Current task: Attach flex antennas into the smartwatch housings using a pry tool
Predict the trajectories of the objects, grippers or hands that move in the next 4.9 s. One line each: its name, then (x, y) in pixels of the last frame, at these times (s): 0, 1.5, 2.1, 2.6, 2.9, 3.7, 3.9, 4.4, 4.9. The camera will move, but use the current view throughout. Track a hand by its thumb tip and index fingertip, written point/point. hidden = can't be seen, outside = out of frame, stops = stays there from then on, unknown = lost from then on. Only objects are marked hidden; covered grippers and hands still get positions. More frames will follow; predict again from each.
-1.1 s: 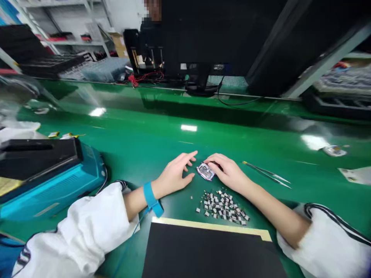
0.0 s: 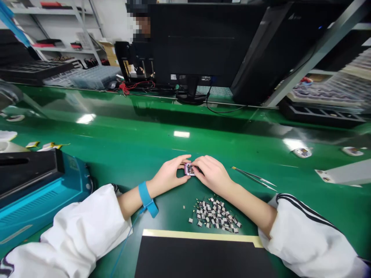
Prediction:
purple smartwatch housing: (189, 169) (192, 173) (191, 170) (190, 171) (190, 172) (190, 173) (189, 174) (184, 149) (164, 135)
white smartwatch housing: (302, 152) (302, 152) (302, 152) (302, 152) (302, 152) (302, 152) (302, 152) (302, 152) (273, 151)
left hand: (188, 177)/(192, 157) (191, 181)/(192, 158) (192, 178)/(189, 154) (192, 181)/(190, 157) (191, 182)/(190, 159) (190, 181)/(190, 159) (190, 181)/(190, 160) (183, 154)/(179, 141) (199, 204)/(202, 201)
right hand: (193, 167)/(192, 166) (194, 169)/(191, 168) (193, 165)/(192, 165) (193, 168)/(194, 171) (192, 168)/(193, 170) (190, 169)/(192, 169) (188, 168)/(192, 168) (237, 146)/(221, 140) (275, 146)/(270, 146)

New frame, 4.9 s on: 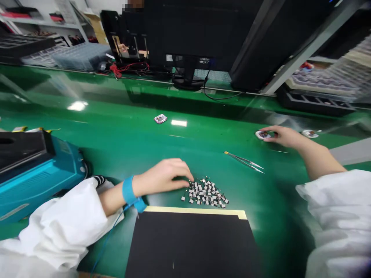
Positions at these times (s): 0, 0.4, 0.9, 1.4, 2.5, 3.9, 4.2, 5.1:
white smartwatch housing: (264, 134) (213, 143) (172, 155) (175, 154) (181, 141) (182, 140) (185, 141) (187, 143)
black pry tool: hidden hidden (187, 153) (186, 155) (193, 145) (198, 143) stops
small black flex antenna: hidden hidden hidden (177, 156) (184, 146) stops
left hand: (190, 183)/(194, 181) (181, 193)/(182, 194) (175, 157)/(177, 157) (176, 158)/(177, 160) (183, 146)/(182, 148) stops
right hand: (266, 132)/(262, 132) (213, 150)/(214, 139) (177, 156)/(176, 156) (176, 163)/(174, 149) (181, 152)/(181, 141) (185, 151)/(184, 136) (185, 151)/(185, 137) (185, 151)/(186, 140)

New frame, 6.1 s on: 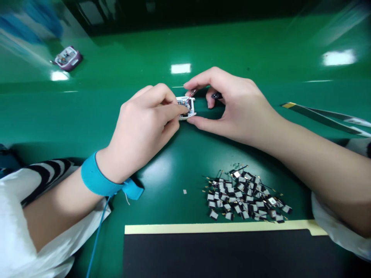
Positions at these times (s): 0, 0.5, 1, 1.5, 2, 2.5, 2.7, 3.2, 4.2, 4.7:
black pry tool: (216, 96) (225, 87) (231, 81) (206, 96) (208, 93) (208, 94) (213, 90) (208, 104) (219, 108) (218, 109)
left hand: (178, 113)/(186, 111) (178, 116)/(187, 113) (176, 116)/(185, 114) (178, 117)/(182, 119) (181, 116)/(185, 120) (180, 115)/(185, 118) (182, 113)/(187, 114) (184, 110)/(191, 106) (182, 114)/(188, 111) (181, 113)/(189, 110)
right hand: (188, 121)/(187, 95) (210, 90)/(193, 84) (217, 91)/(212, 85) (195, 106)/(211, 106) (197, 100)/(214, 102) (196, 100)/(216, 102) (203, 88)/(220, 96) (199, 114)/(203, 113) (204, 113)/(194, 114) (203, 113)/(194, 112)

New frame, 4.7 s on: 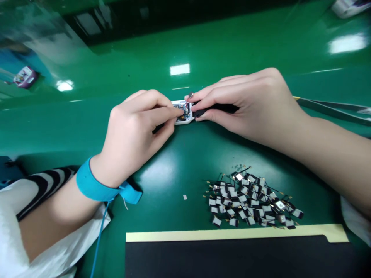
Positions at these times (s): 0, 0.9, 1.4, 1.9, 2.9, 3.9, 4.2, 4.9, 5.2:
left hand: (176, 116)/(184, 112) (176, 115)/(184, 114) (177, 116)/(184, 113) (177, 116)/(185, 114) (178, 120)/(187, 113) (180, 121)/(182, 114) (177, 120)/(181, 114) (183, 116)/(177, 115) (183, 117)/(180, 119)
right hand: (199, 114)/(190, 114) (200, 116)/(191, 119) (201, 116)/(191, 121) (201, 116)/(192, 121) (201, 116)/(193, 121) (200, 121)/(198, 124) (199, 120)/(198, 123) (199, 121)/(197, 123) (198, 119)/(194, 121)

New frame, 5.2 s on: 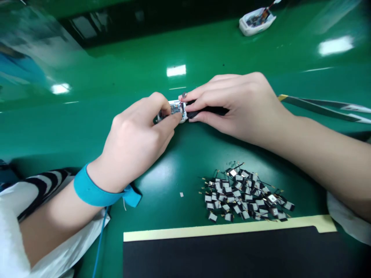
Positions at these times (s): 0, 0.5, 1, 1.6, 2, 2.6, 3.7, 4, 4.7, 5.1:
white smartwatch housing: (175, 111) (171, 112) (171, 113) (172, 116) (174, 114) (169, 112) (166, 115) (167, 110) (167, 110) (171, 114)
black pry tool: (210, 110) (192, 94) (185, 109) (183, 106) (192, 89) (209, 107) (209, 111) (209, 107) (208, 99) (194, 97)
small black flex antenna: hidden hidden hidden hidden hidden (182, 119) (178, 124) (185, 121) (182, 120) (172, 117)
left hand: (178, 116)/(175, 119) (174, 121)/(175, 123) (174, 122)/(170, 129) (174, 124)/(174, 126) (174, 124)/(179, 116) (171, 125)/(178, 110) (172, 126)/(178, 120) (171, 128)/(185, 126) (174, 126)/(179, 121) (168, 122)/(175, 120)
right hand: (192, 119)/(189, 121) (183, 104)/(188, 107) (180, 112)/(186, 120) (169, 116)/(194, 117) (182, 88)/(208, 97) (187, 119)/(187, 119) (187, 123)/(188, 129) (189, 121)/(192, 128) (186, 116)/(192, 122) (182, 131)/(172, 93)

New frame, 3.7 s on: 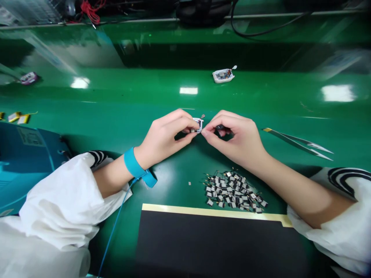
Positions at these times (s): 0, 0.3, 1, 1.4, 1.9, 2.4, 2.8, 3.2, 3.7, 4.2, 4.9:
black pry tool: (221, 128) (222, 126) (222, 121) (212, 117) (214, 119) (214, 118) (214, 118) (214, 118) (214, 118) (222, 111) (209, 123)
left hand: (196, 132)/(200, 130) (196, 134)/(205, 134) (198, 133)/(202, 130) (192, 130)/(196, 129) (193, 131)/(198, 131) (192, 130)/(196, 128) (193, 131)/(196, 128) (192, 132)/(195, 129) (193, 132)/(195, 129) (194, 130)/(194, 129) (192, 130)/(190, 133)
right hand: (205, 133)/(206, 136) (207, 132)/(208, 136) (206, 128)/(210, 132) (198, 138)/(198, 112) (198, 135)/(197, 116) (198, 134)/(200, 119) (198, 134)/(200, 120) (198, 134)/(200, 120) (198, 134)/(201, 119) (220, 111)/(207, 111) (202, 126)/(202, 125)

